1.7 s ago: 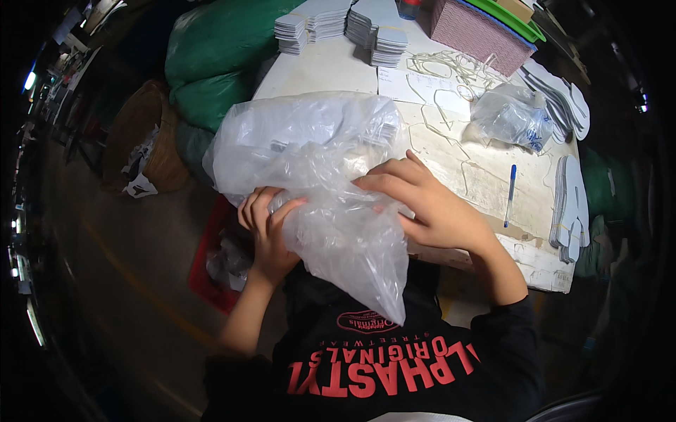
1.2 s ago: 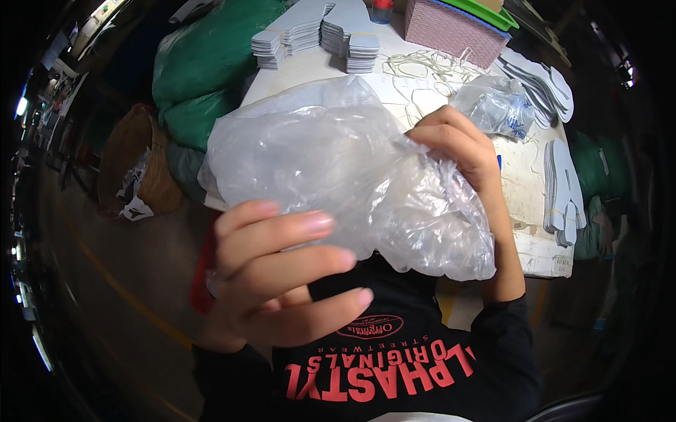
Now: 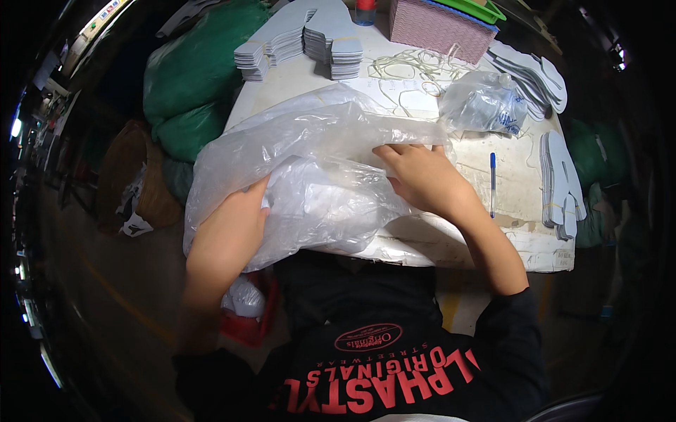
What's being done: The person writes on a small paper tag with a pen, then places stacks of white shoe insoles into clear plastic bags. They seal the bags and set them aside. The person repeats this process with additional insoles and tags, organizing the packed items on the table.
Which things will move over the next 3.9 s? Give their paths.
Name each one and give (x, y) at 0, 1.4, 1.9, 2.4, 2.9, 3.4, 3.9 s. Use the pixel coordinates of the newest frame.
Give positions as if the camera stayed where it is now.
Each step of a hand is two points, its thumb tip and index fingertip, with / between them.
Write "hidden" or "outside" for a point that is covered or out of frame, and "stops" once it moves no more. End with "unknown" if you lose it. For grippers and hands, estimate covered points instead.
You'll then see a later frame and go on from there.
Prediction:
large clear plastic bag of insoles: (301, 174) (315, 178) stops
blue ballpoint pen: (492, 186) (492, 180) (486, 135) (464, 154) (444, 190) (484, 169) (486, 152)
blue pen cap: (493, 161) (492, 162) (474, 126) (454, 138) (433, 175) (412, 124) (431, 164)
white paper tag: hidden (445, 160) (435, 139) stops
small clear plastic bag with blue writing: (485, 103) (485, 103) (488, 101) (505, 119) stops
left hand: (262, 215)/(266, 174) (421, 169)/(436, 164) (400, 171)/(420, 160) (435, 158)/(430, 146) (422, 181)/(405, 186) (410, 131)/(392, 151) (422, 173)/(414, 175)
right hand: (388, 175)/(384, 157) (490, 179)/(498, 180) (480, 133)/(479, 119) (456, 164)/(460, 159) (432, 194)/(438, 190) (466, 159)/(470, 145) (465, 130)/(457, 134)

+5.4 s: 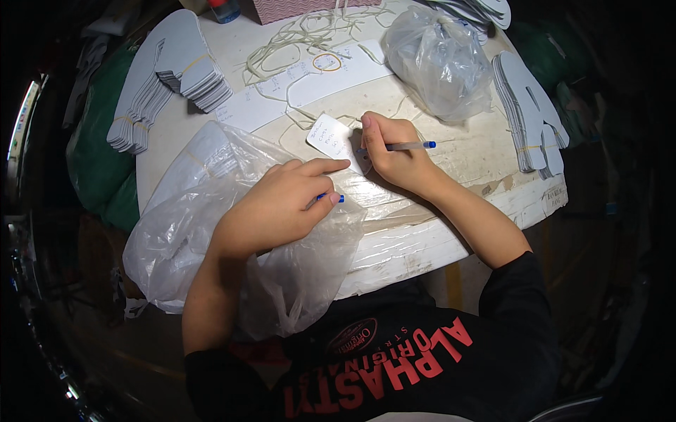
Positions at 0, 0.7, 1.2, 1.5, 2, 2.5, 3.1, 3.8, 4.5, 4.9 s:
blue ballpoint pen: (401, 147) (396, 146) (395, 146) (396, 142) (416, 153) (395, 159) (395, 187) (426, 147) stops
blue pen cap: (333, 198) (329, 197) (330, 197) (329, 197) (320, 153) (321, 152) (336, 183) (441, 168) stops
small clear plastic bag with blue writing: (437, 63) (437, 63) (437, 63) (437, 63) (437, 63) (437, 63) (437, 63) (444, 73) (430, 86) (429, 86)
left hand: (332, 202)/(323, 204) (331, 200)/(319, 204) (330, 200)/(321, 199) (329, 197)/(324, 194) (325, 157)/(323, 152) (323, 153)/(325, 153) (337, 186)/(338, 185) (444, 32)/(440, 25) (426, 75)/(426, 63) (404, 59)/(397, 55)
right hand: (360, 123)/(362, 140) (356, 124)/(360, 142) (356, 121)/(360, 139) (359, 118)/(363, 136) (378, 129)/(377, 146) (389, 132)/(353, 152) (368, 179)/(335, 157) (495, 62)/(489, 65) (453, 94)/(454, 77) (456, 93)/(451, 80)

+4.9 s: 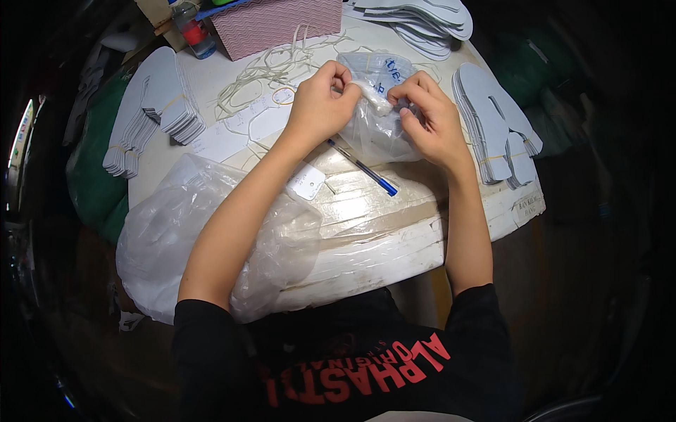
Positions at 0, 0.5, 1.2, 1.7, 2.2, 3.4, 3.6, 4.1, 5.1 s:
small clear plastic bag with blue writing: (380, 109) (376, 105) (394, 102) (394, 102) (379, 111) (382, 113) (385, 112) (382, 110) (375, 110)
left hand: (353, 86)/(347, 82) (341, 66)/(335, 66) (333, 84)/(328, 57) (347, 105)/(363, 93) (335, 100)/(343, 113) (341, 111)/(352, 93) (356, 122)/(366, 115) (385, 139)/(393, 130) (288, 11)/outside
right hand: (398, 114)/(394, 101) (406, 102)/(400, 84) (473, 77)/(472, 74) (401, 112)/(400, 88) (435, 87)/(448, 93) (412, 123)/(418, 112) (456, 136)/(459, 135) (434, 121)/(421, 106) (434, 107)/(434, 93)

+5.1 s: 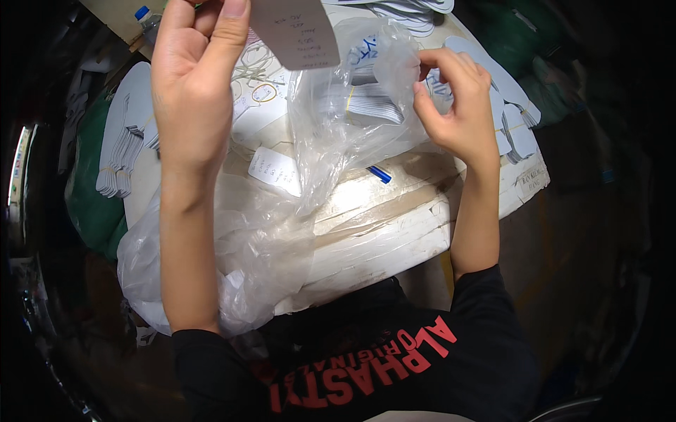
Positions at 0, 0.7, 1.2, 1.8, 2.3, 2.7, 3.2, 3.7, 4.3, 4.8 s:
white paper tag: (277, 172) (274, 178) (287, 169) (387, 117) hidden hidden hidden hidden hidden hidden
paper tag with handwritten list: (296, 26) (203, 126) (210, 140) (231, 188) stops
left hand: (235, 7)/outside (202, 100)/(213, 97) (209, 104)/(219, 101) (350, 154)/(358, 134) (331, 134)/(323, 106) (329, 136)/(329, 101) (326, 138)/(329, 101) (323, 140)/(324, 105) (319, 139)/(318, 106) (288, 117)/(291, 79)
right hand: (418, 85)/(417, 70) (297, 199)/(304, 166) (321, 197)/(313, 150) (396, 141)/(402, 96) (410, 153)/(404, 120) (409, 149)/(390, 111) (397, 142)/(386, 112) (393, 136)/(384, 116) (374, 136)/(366, 110) (405, 152)/(413, 130)

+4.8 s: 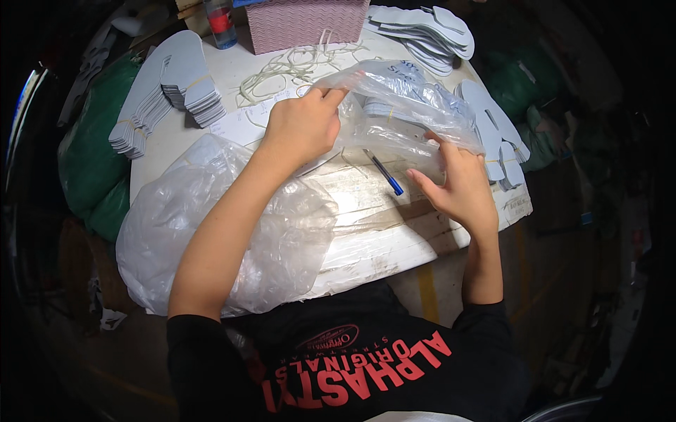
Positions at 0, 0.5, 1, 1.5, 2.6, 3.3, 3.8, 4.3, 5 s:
small clear plastic bag with blue writing: (401, 114) (407, 88) (449, 80) (419, 114) (423, 134) (411, 135) (409, 135) (403, 135) (410, 136)
left hand: (330, 117)/(340, 85) (320, 76)/(310, 29) (375, 122)/(348, 46) (373, 125)/(376, 104) (374, 165)/(418, 114) (366, 123)/(372, 97) (378, 117)/(385, 78) (356, 123)/(379, 89) (365, 127)/(372, 77)
right hand: (426, 164)/(435, 148) (476, 96)/(490, 90) (543, 75)/(539, 79) (497, 78)/(482, 100) (520, 89)/(521, 118) (369, 125)/(376, 74) (372, 102)/(362, 105) (363, 131)/(352, 122) (371, 89)/(359, 128)

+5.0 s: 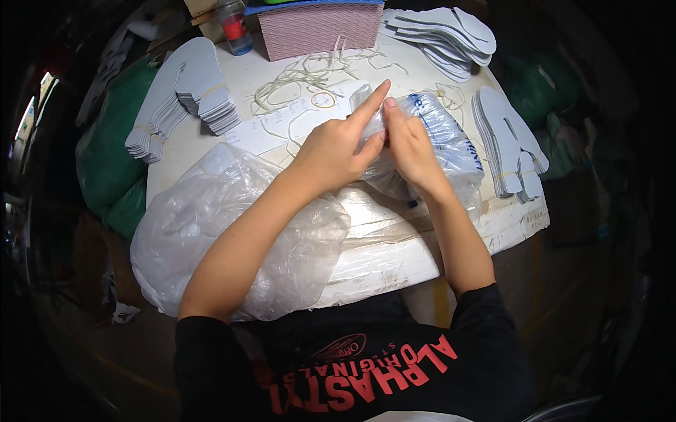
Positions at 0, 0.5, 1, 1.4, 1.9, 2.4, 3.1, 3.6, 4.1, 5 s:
small clear plastic bag with blue writing: (425, 148) (420, 146) (420, 146) (409, 147) (412, 147) (403, 143) (392, 143) (395, 151) (398, 149) (402, 154)
left hand: (379, 139)/(386, 87) (379, 129)/(368, 79) (369, 126)/(371, 108) (355, 110)/(367, 114) (331, 99)/(340, 102) (342, 88)/(353, 105) (327, 75)/(340, 98) (361, 100)/(377, 121) (360, 98)/(376, 113) (386, 135)/(383, 101)
right hand: (385, 99)/(373, 138) (382, 129)/(369, 115) (369, 133)/(384, 126) (370, 119)/(385, 115) (345, 168)/(352, 167) (364, 214)/(380, 213) (358, 189)/(397, 199) (381, 118)/(384, 98) (367, 132)/(361, 129) (390, 101)/(382, 130)

